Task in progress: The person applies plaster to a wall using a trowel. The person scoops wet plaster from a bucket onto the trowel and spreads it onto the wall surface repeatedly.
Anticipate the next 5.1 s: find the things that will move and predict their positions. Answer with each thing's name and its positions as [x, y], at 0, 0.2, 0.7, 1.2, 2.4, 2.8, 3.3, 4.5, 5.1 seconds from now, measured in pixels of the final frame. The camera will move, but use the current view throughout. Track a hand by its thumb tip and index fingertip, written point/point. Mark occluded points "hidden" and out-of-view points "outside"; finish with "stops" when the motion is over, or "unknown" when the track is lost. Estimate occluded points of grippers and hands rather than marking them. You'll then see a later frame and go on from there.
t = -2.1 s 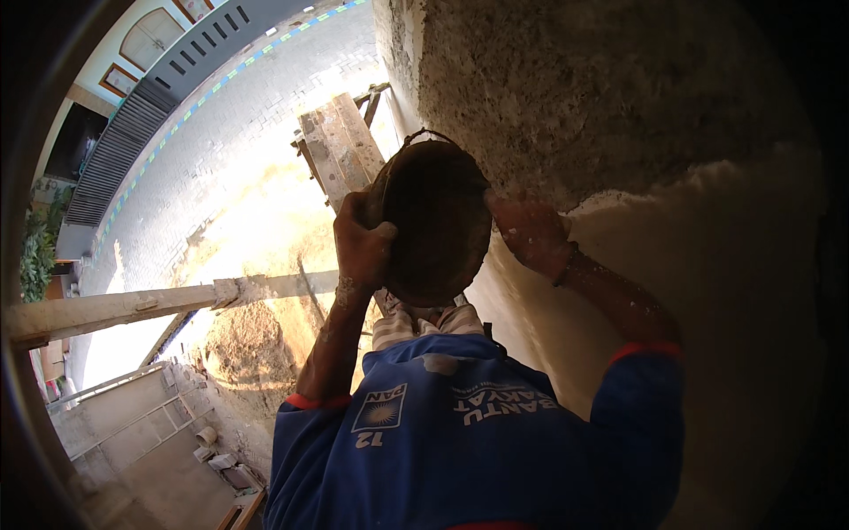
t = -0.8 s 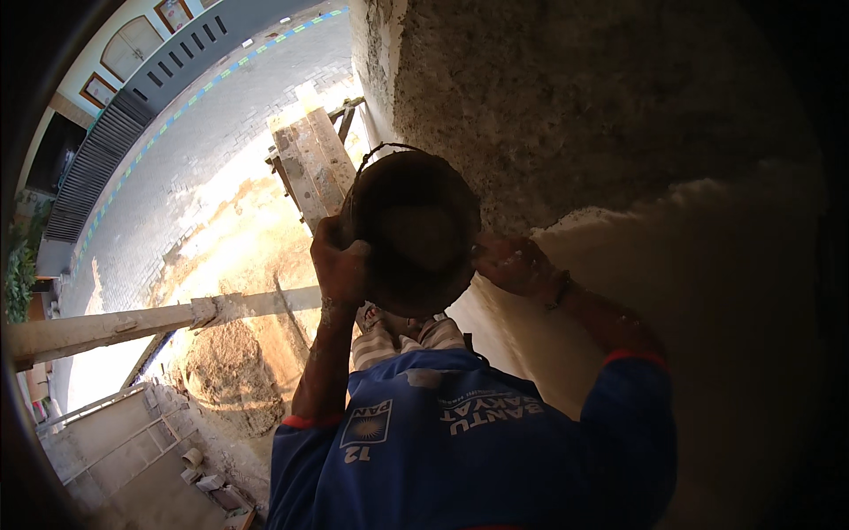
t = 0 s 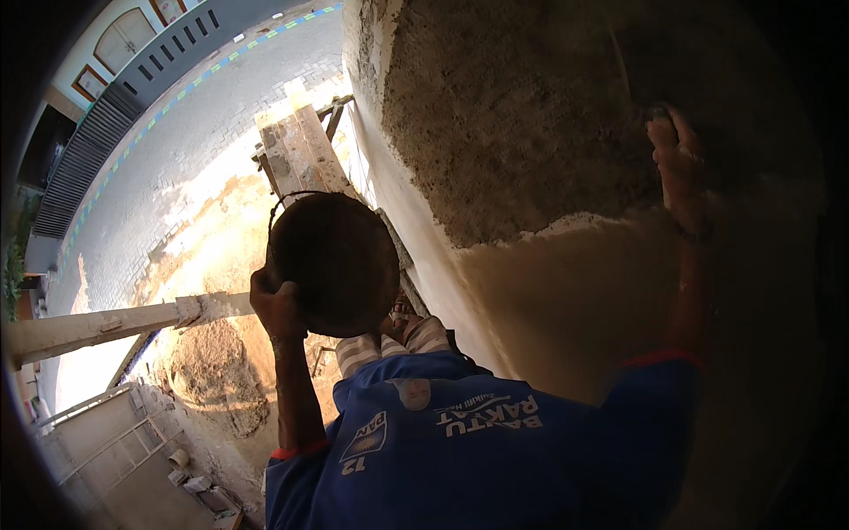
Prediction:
dark plaster bucket: [334, 264] [360, 255] [390, 233] [388, 247] [367, 233] [287, 271] [301, 278] [382, 238] [387, 226]
wooden-handled trowel: [637, 95] [576, 206] hidden hidden [412, 232] [338, 226] [627, 53] hidden hidden
left hand: [291, 285]/[280, 268] [316, 271]/[305, 255] [335, 249]/[324, 213] [338, 255]/[329, 223] [312, 253]/[300, 226] [252, 284]/[239, 269] [265, 304]/[253, 288] [335, 250]/[325, 219] [350, 242]/[335, 218]
right hand: [643, 128]/[647, 117] [571, 203]/[567, 185] [434, 260]/[425, 240] [480, 233]/[476, 210] [450, 253]/[445, 245] [426, 242]/[415, 209] [633, 83]/[646, 66] [472, 238]/[468, 216] [419, 279]/[408, 271]

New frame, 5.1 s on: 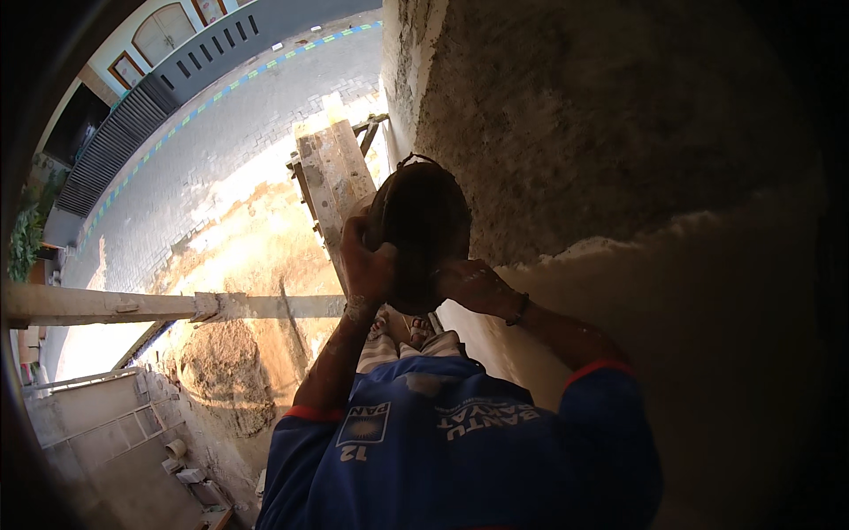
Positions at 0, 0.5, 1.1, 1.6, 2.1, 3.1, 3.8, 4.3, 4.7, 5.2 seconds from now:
dark plaster bucket: [421, 235] [408, 226] [325, 253] [365, 269] [413, 244] [447, 235] [465, 235] [435, 182] [410, 161] [327, 206]
wooden-handled trowel: hidden [432, 238] [409, 142] [527, 177] hidden hidden hidden hidden [441, 193] [389, 166]
left hand: [386, 246]/[374, 223] [361, 237]/[348, 217] [292, 276]/[279, 263] [331, 286]/[321, 271] [372, 255]/[362, 235] [414, 239]/[406, 214] [442, 249]/[432, 224] [398, 193]/[389, 173] [373, 175]/[364, 159] [303, 223]/[294, 214]
right hand: [444, 287]/[434, 280] [462, 261]/[458, 253] [457, 152]/[453, 145] [537, 182]/[545, 169] [451, 275]/[439, 251] [503, 250]/[503, 225] [477, 302]/[469, 296] [477, 254]/[470, 245] [461, 226]/[456, 207] [431, 161]/[424, 148]

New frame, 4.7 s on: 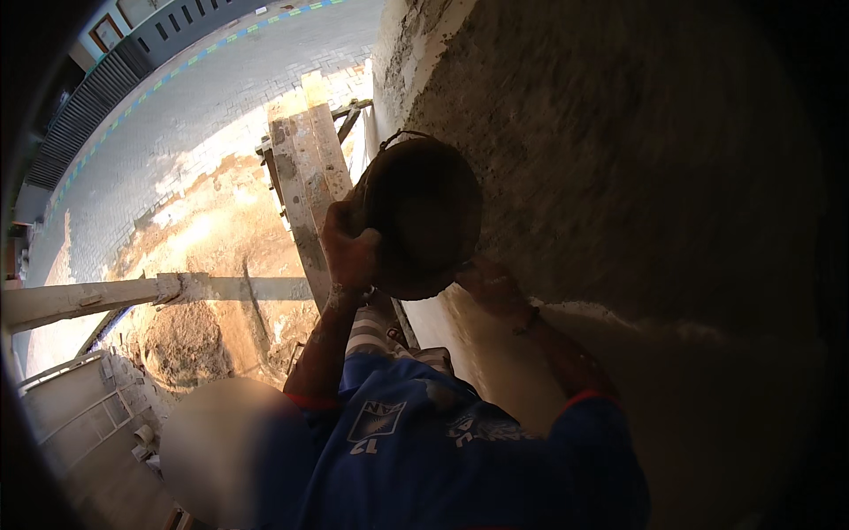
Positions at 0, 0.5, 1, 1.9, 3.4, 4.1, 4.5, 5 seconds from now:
dark plaster bucket: [418, 217] [305, 239] [323, 240] [462, 231] [476, 203] [351, 152] [334, 213] [447, 210]
wooden-handled trowel: [443, 245] [391, 225] [586, 181] hidden [468, 239] [391, 174] [711, 127] [460, 246]
left hand: [370, 233]/[359, 207] [277, 261]/[266, 247] [294, 257]/[285, 241] [407, 218]/[410, 187] [433, 191]/[426, 162] [290, 192]/[278, 180] [295, 224]/[286, 208] [402, 218]/[395, 192]
right hand: [463, 286]/[460, 264] [448, 233]/[439, 207] [593, 214]/[602, 200] [502, 266]/[500, 238] [482, 274]/[489, 257] [517, 217]/[495, 159] [708, 158]/[716, 154] [463, 268]/[458, 264]

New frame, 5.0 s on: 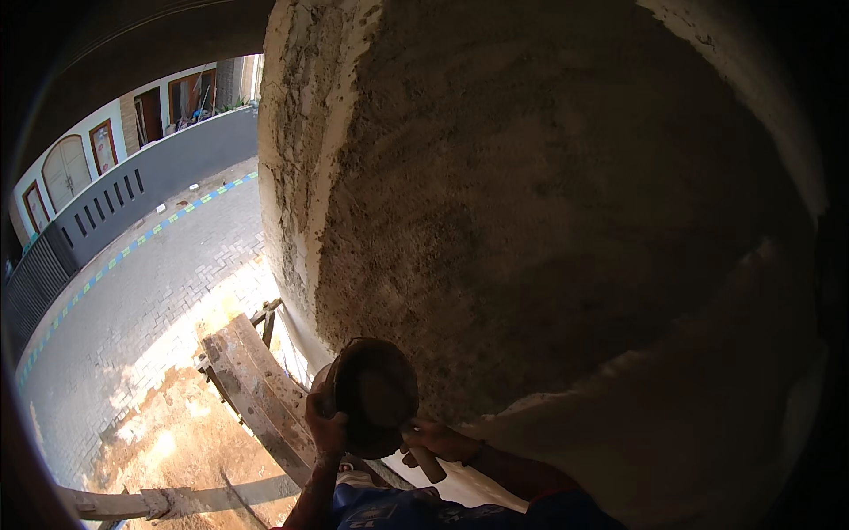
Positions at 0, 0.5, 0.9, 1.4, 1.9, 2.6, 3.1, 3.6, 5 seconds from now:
dark plaster bucket: [371, 396] [407, 385] [415, 374] [417, 371] [422, 371] [410, 388] [405, 384] [388, 372] [323, 358]
wooden-handled trowel: [395, 416] hidden hidden hidden hidden hidden hidden hidden [352, 384]
left hand: [342, 416]/[328, 398] [374, 392]/[367, 362] [366, 377]/[364, 350] [379, 371]/[379, 346] [384, 373]/[378, 346] [381, 397]/[369, 375] [389, 400]/[375, 375] [364, 390]/[352, 356] [295, 379]/[279, 361]
right hand: [405, 431]/[401, 429] [421, 417]/[408, 405] [452, 384]/[444, 361] [440, 399]/[429, 384] [462, 379]/[455, 362] [443, 423]/[435, 416] [429, 431]/[426, 422] [418, 410]/[412, 400] [384, 406]/[385, 389]

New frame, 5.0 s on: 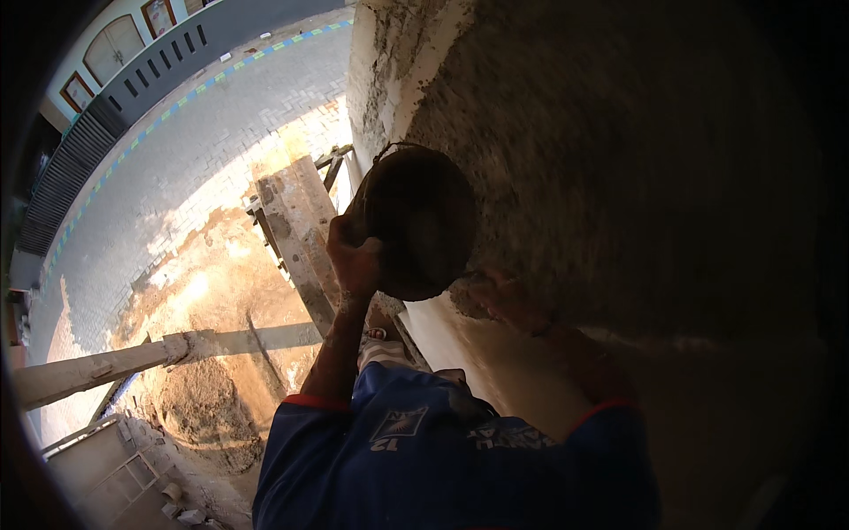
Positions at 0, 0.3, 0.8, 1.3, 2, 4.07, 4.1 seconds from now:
dark plaster bucket: [415, 223] [322, 249] [309, 307] [319, 297] [318, 300] [416, 260] [416, 258]
wooden-handled trowel: [438, 258] [397, 256] [586, 113] [456, 215] [537, 191] hidden hidden
left hand: [375, 240]/[358, 216] [302, 271]/[287, 256] [286, 329]/[274, 320] [289, 325]/[276, 312] [288, 325]/[274, 312] [361, 274]/[355, 245] [362, 273]/[355, 243]
right hand: [469, 294]/[471, 273] [449, 280]/[449, 252] [590, 131]/[598, 133] [468, 234]/[481, 215] [541, 213]/[552, 201] [457, 294]/[447, 265] [458, 299]/[449, 270]

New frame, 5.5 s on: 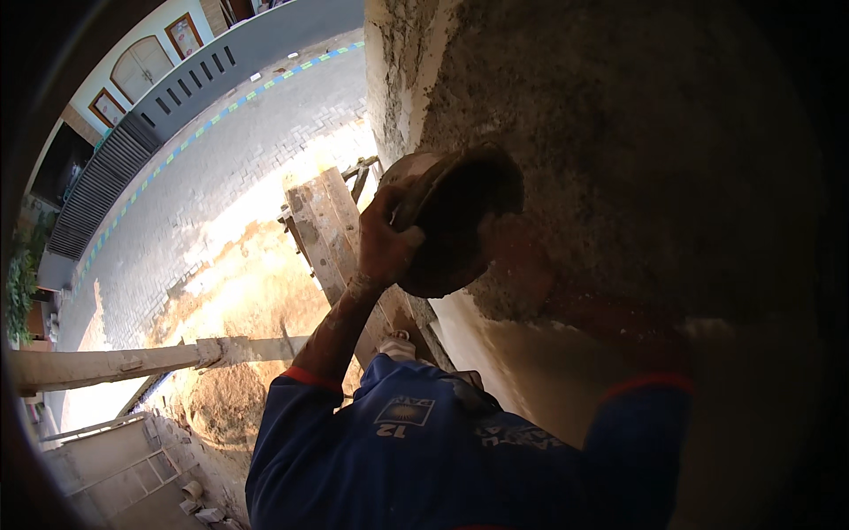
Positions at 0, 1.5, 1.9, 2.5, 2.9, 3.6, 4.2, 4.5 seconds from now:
dark plaster bucket: [454, 217] [385, 206] [333, 243] [322, 267] [352, 270] stops
wooden-handled trowel: hidden [455, 235] [429, 181] [500, 15] [539, 182] [472, 392] [473, 383] [481, 396]
left hand: [414, 231]/[410, 191] [340, 222]/[331, 203] [298, 262]/[288, 249] [298, 291]/[288, 280] [332, 297]/[322, 294] [358, 295]/[354, 301] [387, 332]/[375, 327] [380, 334]/[370, 328]
right hand: [497, 252]/[497, 225] [494, 266]/[493, 258] [485, 211]/[483, 157] [522, 12]/[540, 19] [564, 199]/[578, 189] [477, 403]/[485, 396] [474, 396]/[479, 396] [485, 416]/[486, 411]

